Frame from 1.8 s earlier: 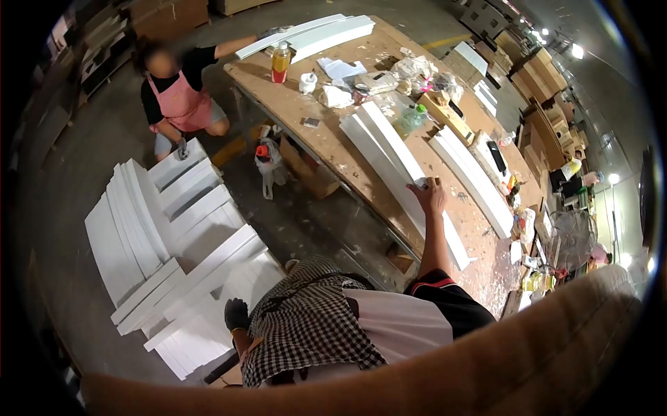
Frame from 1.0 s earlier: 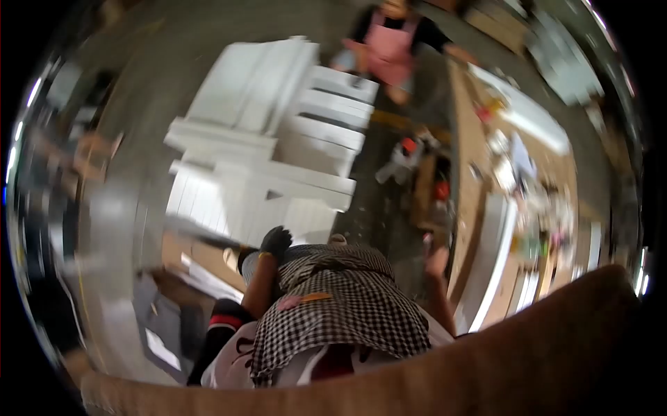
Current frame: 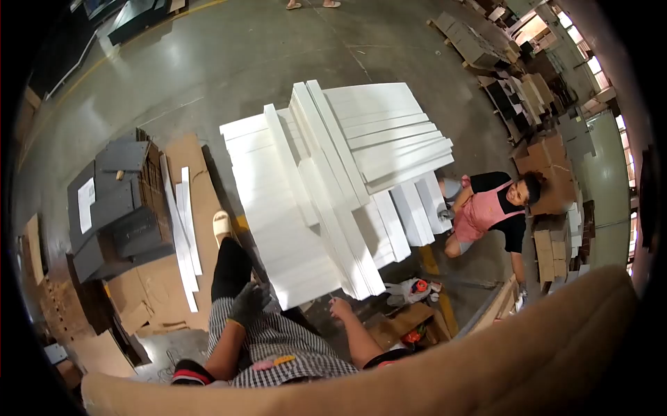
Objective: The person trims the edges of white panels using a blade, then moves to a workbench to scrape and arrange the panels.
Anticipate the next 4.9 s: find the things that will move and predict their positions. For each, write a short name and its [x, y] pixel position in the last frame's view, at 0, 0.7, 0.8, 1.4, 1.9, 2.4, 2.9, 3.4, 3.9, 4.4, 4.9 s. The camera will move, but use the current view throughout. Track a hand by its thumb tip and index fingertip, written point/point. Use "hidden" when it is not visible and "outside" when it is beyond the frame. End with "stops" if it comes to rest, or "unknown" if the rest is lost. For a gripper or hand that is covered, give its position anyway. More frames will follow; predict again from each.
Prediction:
small metal blade: [331, 298] [314, 224] [313, 224] [296, 206] [314, 257] [354, 236] [333, 215] [376, 192] [364, 196] [250, 254] [304, 239]
long white panel: [291, 164] [283, 158] [283, 157] [281, 154] [280, 189] [282, 245] [308, 228] [307, 227] [298, 228] stops
left hand: [251, 285]/[260, 282] [238, 274]/[247, 275] [238, 275]/[247, 274] [238, 281]/[247, 280] [204, 218]/[219, 213] [203, 256]/[204, 244] [235, 268]/[233, 260] [238, 272]/[232, 261] [232, 265]/[230, 257] [212, 257]/[229, 260] [237, 273]/[237, 266]
right hand: [329, 298]/[331, 302] [300, 218]/[314, 226] [298, 220]/[314, 224] [291, 214]/[305, 207] [305, 266]/[312, 251] [359, 245]/[349, 231] [333, 221]/[335, 215] [374, 206]/[374, 194] [365, 203]/[367, 194] [253, 268]/[250, 254] [300, 248]/[296, 249]

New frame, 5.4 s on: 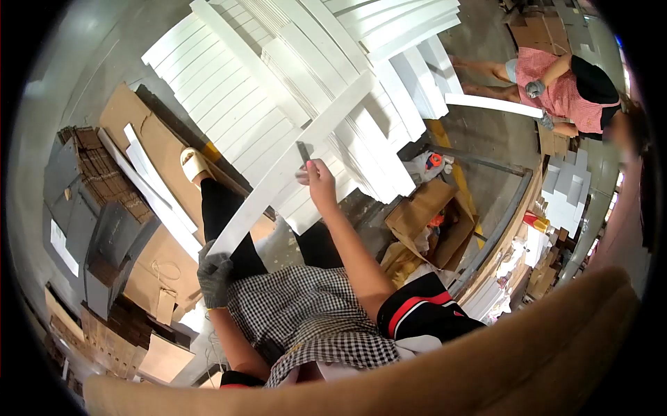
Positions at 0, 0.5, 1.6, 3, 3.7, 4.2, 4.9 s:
small metal blade: [303, 153] [384, 79] [234, 203] [332, 126] [291, 161] [226, 247] [349, 97]
long white panel: [289, 162] [288, 160] [287, 160] [297, 148] [295, 147] [289, 155] [295, 151]
left hand: [228, 263]/[221, 253] [214, 248]/[207, 239] [198, 239]/[215, 228] [234, 240]/[218, 231] [227, 239]/[214, 230] [220, 240]/[212, 230] [208, 237]/[210, 228]
right hand: [305, 166]/[300, 170] [384, 92]/[383, 78] [252, 229]/[233, 215] [340, 147]/[334, 128] [309, 175]/[297, 159] [255, 250]/[229, 244] [360, 108]/[357, 92]

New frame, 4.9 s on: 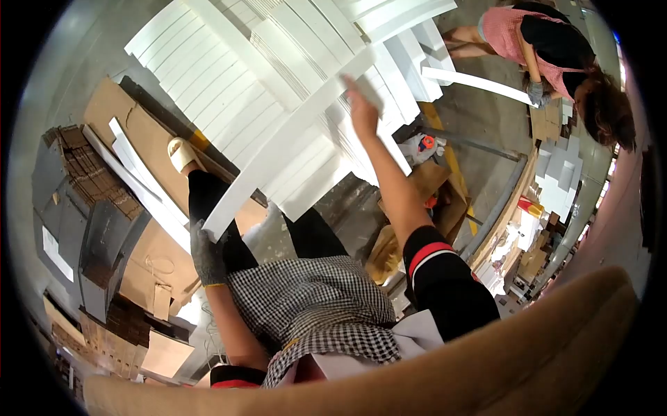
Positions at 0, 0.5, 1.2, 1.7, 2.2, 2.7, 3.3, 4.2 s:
small metal blade: [343, 79] [333, 86] [317, 182] [428, 300] [479, 354] [449, 340] [457, 256] [288, 106]
long white panel: [287, 137] [278, 146] [315, 168] [461, 250] [498, 352] [461, 336] [486, 325] hidden
long white panel: [243, 52] [243, 52] [243, 52] [243, 52] [243, 52] [243, 52] [243, 52] [244, 36]
left hand: [199, 232]/[201, 221] [225, 234]/[204, 222] [253, 278]/[256, 265] [344, 300]/[344, 278] [377, 215]/[379, 202] [331, 194]/[341, 198] [294, 220]/[300, 217] [233, 254]/[243, 245]
right hand: [355, 91]/[351, 74] [335, 103]/[335, 84] [317, 182]/[316, 192] [446, 259]/[435, 236] [481, 346]/[478, 349] [446, 336]/[449, 338] [454, 263]/[457, 255] [291, 114]/[299, 106]

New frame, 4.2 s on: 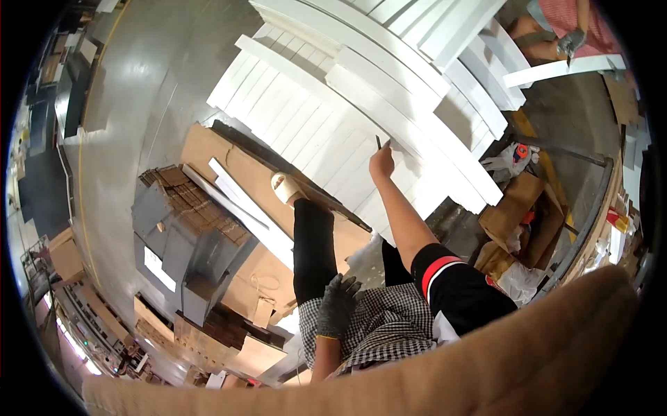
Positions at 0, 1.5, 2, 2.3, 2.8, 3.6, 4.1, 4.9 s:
small metal blade: [378, 142] [454, 234] [427, 109] [363, 188] [412, 89] [330, 267] [372, 195] [443, 84]
long white panel: [318, 88] [363, 272] [373, 177] [371, 178] [368, 180] [357, 195] [385, 182] [386, 171]
left hand: [332, 285]/[342, 278] [236, 282]/[245, 257] [305, 270]/[304, 251] [305, 280]/[307, 264] [318, 267]/[321, 260] [322, 272]/[319, 256] [322, 270]/[316, 258] [317, 266]/[306, 253]
right hand: [382, 150]/[389, 141] [469, 244]/[450, 221] [426, 121]/[429, 113] [387, 188]/[367, 180] [421, 102]/[415, 87] [349, 271]/[334, 261] [398, 200]/[377, 187] [446, 100]/[443, 85]

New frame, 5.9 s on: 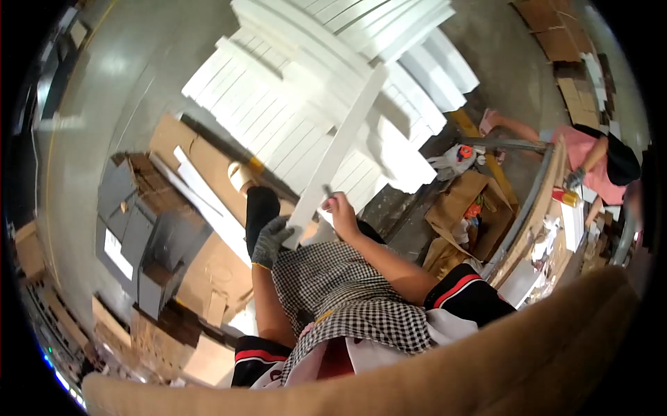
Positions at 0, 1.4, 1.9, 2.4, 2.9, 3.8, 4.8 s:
small metal blade: [327, 191] [480, 362] [490, 360] [530, 275] hidden hidden hidden
long white panel: [337, 154] [479, 335] stops
left hand: [291, 231]/[292, 221] [420, 230]/[421, 224] [415, 230]/[416, 223] [399, 242]/[400, 233] [391, 253]/[392, 243] [386, 281]/[388, 271] [524, 315]/[526, 312]
right hand: [329, 200]/[327, 198] [472, 354]/[477, 358] [487, 349]/[490, 353] [518, 270]/[522, 271] [466, 305]/[480, 299] [443, 381]/[449, 381] [393, 379]/[389, 387]

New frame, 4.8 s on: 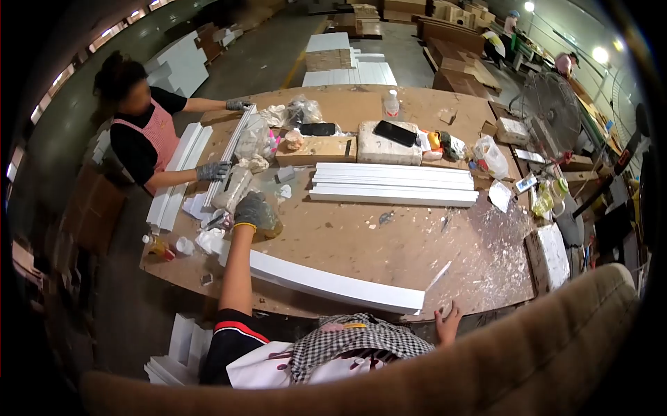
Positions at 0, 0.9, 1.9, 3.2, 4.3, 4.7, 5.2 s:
long white panel: [323, 279] [323, 279] [325, 282] [375, 281] stops
stack of white panels: [321, 286] [321, 286] [321, 289] [374, 287] stops
plastic bottle with green cap: [267, 219] [247, 185] stops
left hand: [263, 205]/[262, 200] [242, 162]/[241, 162] [211, 243]/[221, 244] [262, 251]/[274, 252] [253, 258]/[269, 252] [258, 257]/[274, 251] [258, 257]/[274, 251]
right hand: [436, 314]/[455, 301] [434, 290]/[422, 291] [428, 287]/[413, 290] [493, 276]/[473, 281] [494, 293]/[481, 280] stops

